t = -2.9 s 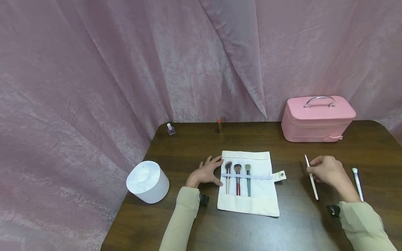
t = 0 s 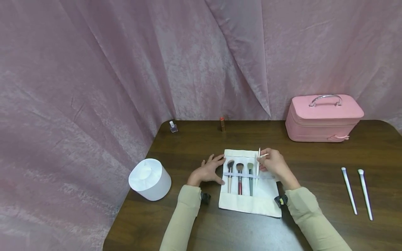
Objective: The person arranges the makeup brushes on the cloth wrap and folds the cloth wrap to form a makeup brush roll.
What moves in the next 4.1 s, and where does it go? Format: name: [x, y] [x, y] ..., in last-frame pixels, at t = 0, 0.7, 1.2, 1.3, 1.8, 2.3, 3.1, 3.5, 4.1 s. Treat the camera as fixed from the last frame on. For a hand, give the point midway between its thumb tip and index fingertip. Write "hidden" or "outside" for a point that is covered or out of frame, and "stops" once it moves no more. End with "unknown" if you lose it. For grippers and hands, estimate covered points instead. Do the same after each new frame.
thin cream makeup brush with dark tip: [258, 165] [258, 173] [257, 177] [258, 177] [258, 179] stops
right hand: [256, 157] [254, 165] [254, 166] [254, 166] [256, 168] [257, 172] [259, 169] [267, 160] [286, 158]

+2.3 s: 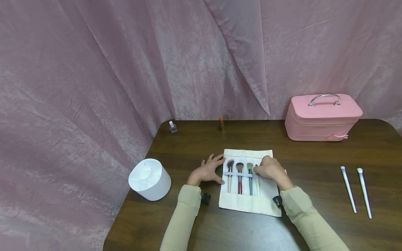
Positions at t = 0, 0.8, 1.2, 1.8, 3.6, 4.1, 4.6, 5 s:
slim lavender makeup brush: [349, 189] [349, 189] [349, 189] [349, 189] hidden hidden hidden [332, 174]
right hand: [256, 172] [258, 168] [267, 160] [285, 157] unknown

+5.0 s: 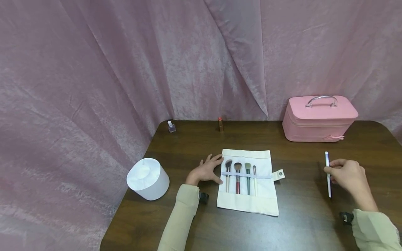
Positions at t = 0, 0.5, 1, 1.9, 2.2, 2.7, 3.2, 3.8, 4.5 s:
slim lavender makeup brush: [329, 174] [315, 169] [304, 163] [285, 150] [279, 148] [268, 149] [263, 155] [262, 160] [261, 166]
right hand: [325, 168] [312, 162] [301, 155] [284, 146] [279, 143] [267, 146] [261, 149] [259, 154] [259, 158]

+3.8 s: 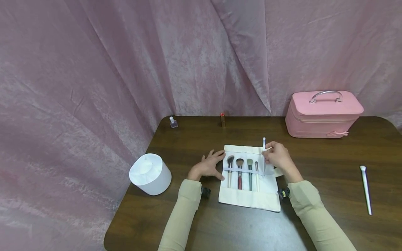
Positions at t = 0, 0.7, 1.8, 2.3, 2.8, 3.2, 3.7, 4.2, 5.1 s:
slim lavender makeup brush: [264, 156] [263, 162] [263, 170] [263, 170] [263, 172] [263, 175] [263, 178] stops
right hand: [261, 150] [261, 155] [260, 160] [261, 160] [261, 162] [262, 164] [263, 166] [263, 169] [277, 156]

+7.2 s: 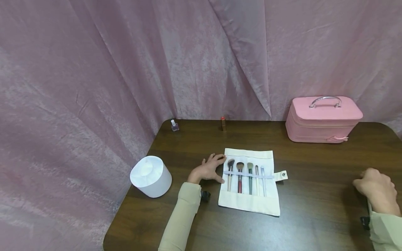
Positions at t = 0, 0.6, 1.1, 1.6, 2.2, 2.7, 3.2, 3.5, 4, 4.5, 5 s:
lavender makeup brush with fluffy white head: [369, 204] [363, 192] [360, 186] [351, 176] [334, 169] [316, 160] [301, 149] [295, 145] [279, 146] [270, 153] [268, 159]

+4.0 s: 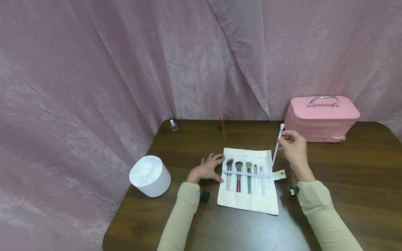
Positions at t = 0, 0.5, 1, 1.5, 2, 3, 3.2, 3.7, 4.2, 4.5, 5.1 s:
lavender makeup brush with fluffy white head: [277, 145] [269, 152] [267, 159] [267, 163] [267, 167] [268, 175] [268, 177] [268, 180] stops
right hand: [277, 137] [267, 144] [265, 148] [264, 152] [264, 154] [265, 162] [265, 163] [265, 167] [265, 170] [265, 172] [263, 166]

